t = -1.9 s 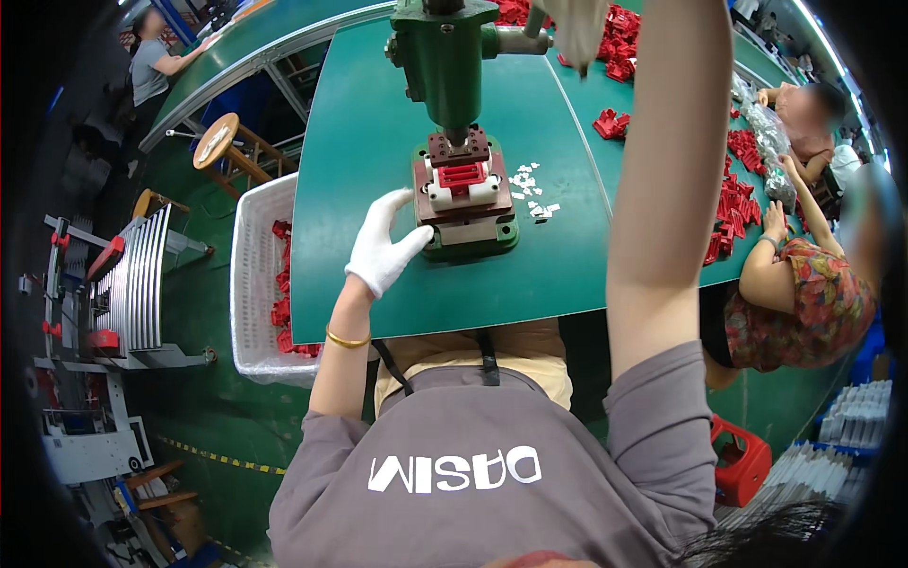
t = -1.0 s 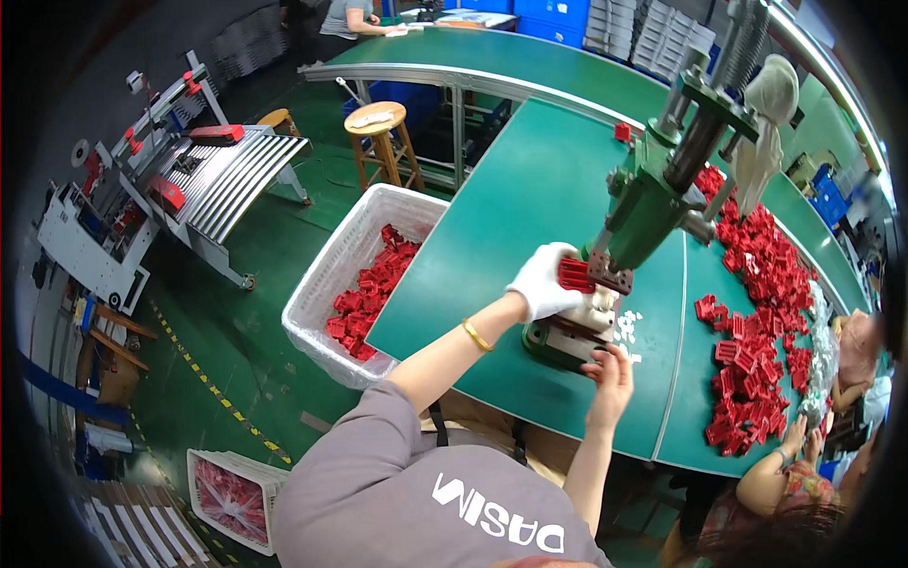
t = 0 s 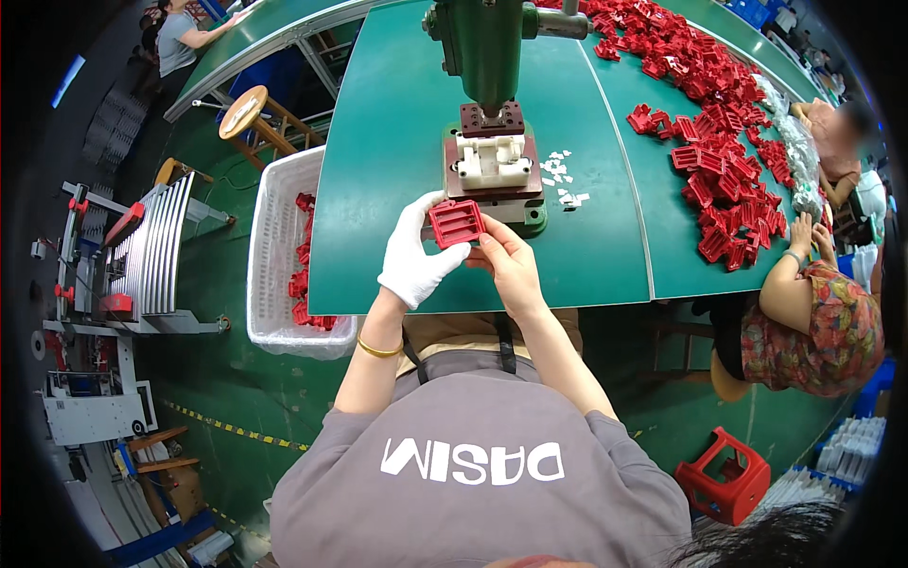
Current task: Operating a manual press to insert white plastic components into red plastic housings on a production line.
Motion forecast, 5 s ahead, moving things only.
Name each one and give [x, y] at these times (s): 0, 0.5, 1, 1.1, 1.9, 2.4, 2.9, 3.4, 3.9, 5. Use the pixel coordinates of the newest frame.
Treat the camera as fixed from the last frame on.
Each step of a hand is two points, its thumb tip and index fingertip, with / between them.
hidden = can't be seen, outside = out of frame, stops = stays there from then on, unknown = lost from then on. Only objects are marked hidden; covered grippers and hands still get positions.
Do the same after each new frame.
red plastic housing: [457, 223] [450, 228] [328, 201] [288, 207] hidden hidden hidden hidden hidden hidden
red plastic housing: [661, 125] [661, 125] [661, 125] [661, 125] [652, 139] [572, 200] [533, 220] [511, 201] [495, 145] [488, 160]
cloth-wrapped press lever: [570, 6] [570, 6] [570, 6] [570, 6] [570, 6] [570, 6] [570, 6] [570, 6] [570, 6] [631, 114]
left hand: [465, 249]/[438, 196] [457, 259]/[446, 194] [328, 210]/[328, 186] [293, 208]/[294, 195] [352, 213]/[346, 195] [550, 210]/[557, 190] [509, 206]/[523, 192] [514, 233]/[489, 179] [494, 165]/[492, 135] [463, 266]/[454, 228]
right hand: [482, 233]/[472, 212] [470, 250]/[475, 215] [550, 200]/[556, 182] [597, 175]/[605, 163] [658, 148]/[658, 136] [567, 237]/[565, 231] [527, 253]/[548, 190] [492, 232]/[530, 182] [517, 221]/[540, 186] [749, 171]/[711, 122]

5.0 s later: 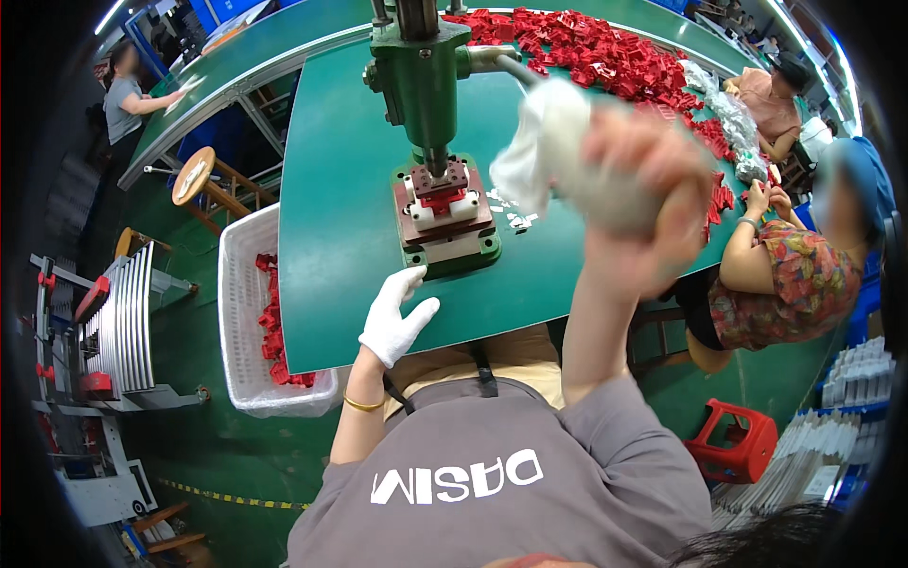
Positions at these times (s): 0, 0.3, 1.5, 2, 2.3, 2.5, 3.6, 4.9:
red plastic housing: [441, 200] [441, 200] [447, 193] [453, 193] [453, 189] [455, 192] [452, 184] [463, 259]
cloth-wrapped press lever: [570, 142] [571, 175] [609, 85] [611, 81] [606, 81] [593, 81] hidden hidden
left hand: [433, 302]/[418, 267] [452, 302]/[440, 268] [450, 204]/[433, 167] [437, 192]/[427, 153] [442, 194]/[443, 164] [437, 201]/[444, 165] [455, 207]/[451, 176] [458, 289]/[428, 229]
right hand: [682, 174]/[643, 136] [642, 228]/[614, 225] [736, 54]/[679, 25] [743, 40]/[685, 14] [781, 23]/outside [732, 69]/[688, 40] unknown

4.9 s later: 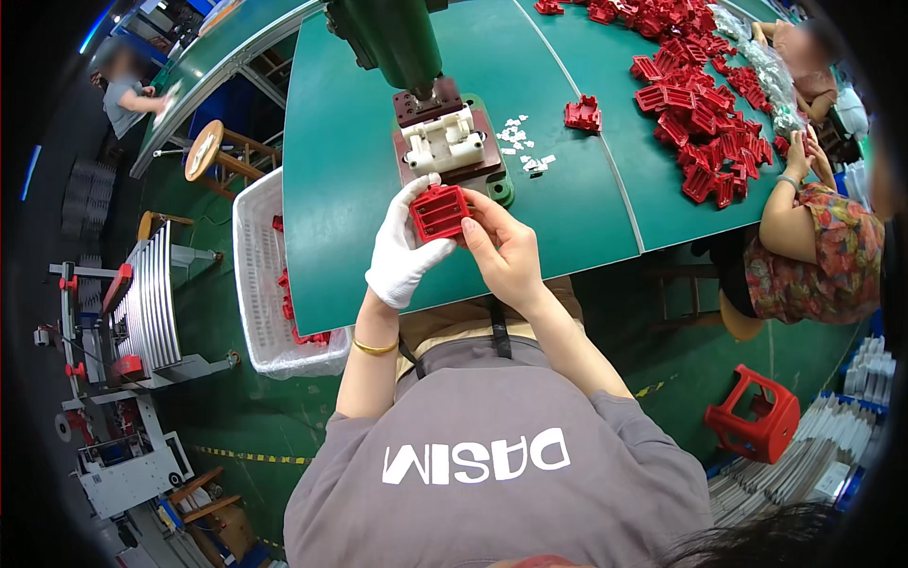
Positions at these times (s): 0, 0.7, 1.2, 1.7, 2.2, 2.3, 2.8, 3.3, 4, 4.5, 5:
red plastic housing: [441, 213] [441, 209] [442, 211] [438, 213] [328, 218] [270, 238] hidden hidden hidden hidden hidden
red plastic housing: [582, 115] [582, 115] [582, 115] [582, 115] [582, 115] [582, 115] [588, 115] [516, 166] [488, 173] [461, 185] [484, 194]
left hand: [457, 242]/[424, 179] [448, 237]/[418, 183] [450, 242]/[421, 190] [447, 243]/[416, 192] [349, 233]/[317, 206] [289, 239]/[270, 228] [286, 255]/[267, 249] [517, 204]/[483, 141] [494, 204]/[468, 147] [471, 216]/[443, 166] [485, 228]/[458, 174]
right hand: [468, 220]/[461, 190] [442, 249]/[444, 226] [439, 250]/[442, 233] [426, 261]/[434, 233] [500, 190]/[515, 163] [551, 151]/[572, 129] [585, 125]/[602, 115] [535, 182]/[505, 166] [511, 191]/[483, 180] [596, 163]/[565, 149] unknown

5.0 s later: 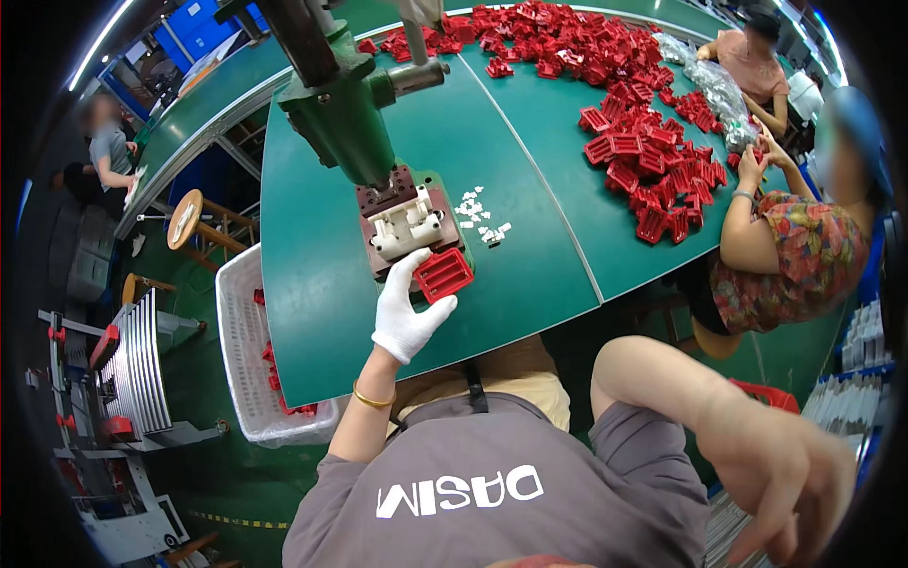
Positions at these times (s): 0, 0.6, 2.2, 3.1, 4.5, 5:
red plastic housing: [443, 274] [450, 280] [454, 312] [447, 306] [409, 223] [409, 223]
cloth-wrapped press lever: [417, 17] [417, 17] hidden hidden [325, 61] [497, 201]
small white plastic component: hidden [501, 227] [470, 303] hidden hidden hidden
left hand: [449, 301]/[421, 252] [457, 306]/[434, 259] [462, 330]/[441, 294] [455, 324]/[430, 285] [387, 313]/[359, 278] [414, 323]/[393, 285]

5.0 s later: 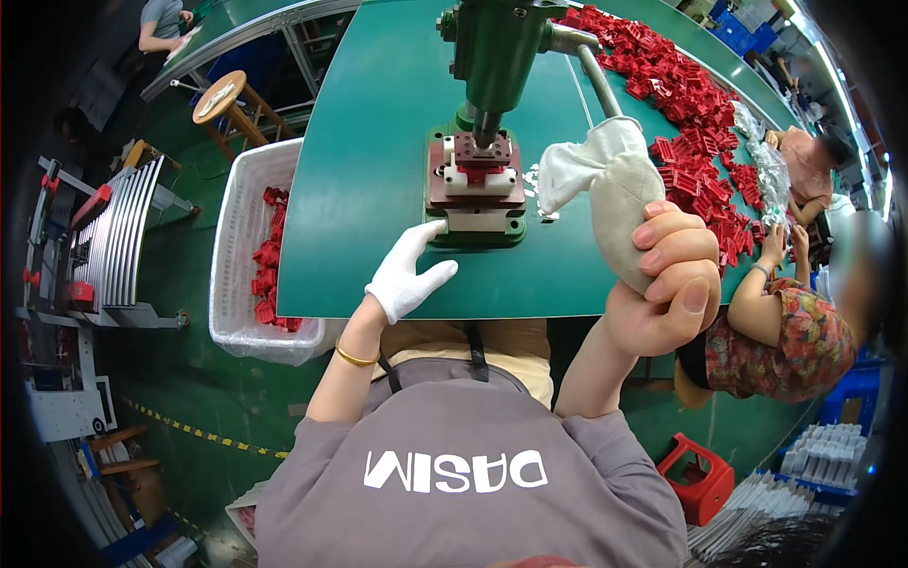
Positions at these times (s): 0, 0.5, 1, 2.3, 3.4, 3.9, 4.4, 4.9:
red plastic housing: [480, 172] [480, 172] [484, 164] [480, 162] [475, 157] stops
cloth-wrapped press lever: [617, 182] [625, 183] [578, 127] hidden hidden hidden hidden hidden
left hand: [451, 267]/[440, 223] [450, 173]/[443, 132] [475, 165]/[484, 129] [472, 166]/[468, 146] [466, 159]/[458, 113] [471, 155]/[459, 116] [478, 156]/[456, 117] [467, 138]/[466, 103]
right hand: [700, 289]/[648, 287] [733, 286]/[680, 267] [796, 184]/[779, 175] [693, 258]/[670, 238] [670, 278]/[638, 259] [660, 272]/[630, 255] [643, 261]/[614, 245] [626, 250]/[596, 235]

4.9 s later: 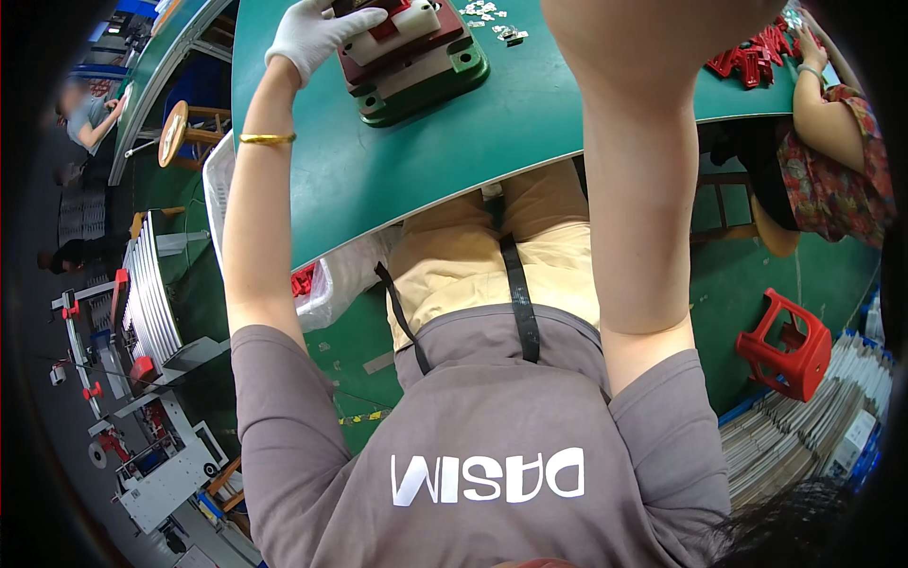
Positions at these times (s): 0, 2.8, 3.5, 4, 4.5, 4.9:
left hand: [366, 5]/outside [358, 21]/[353, 0] [335, 50]/[325, 22] [325, 62]/[317, 34] [326, 61]/[314, 30] [377, 46]/[357, 4]

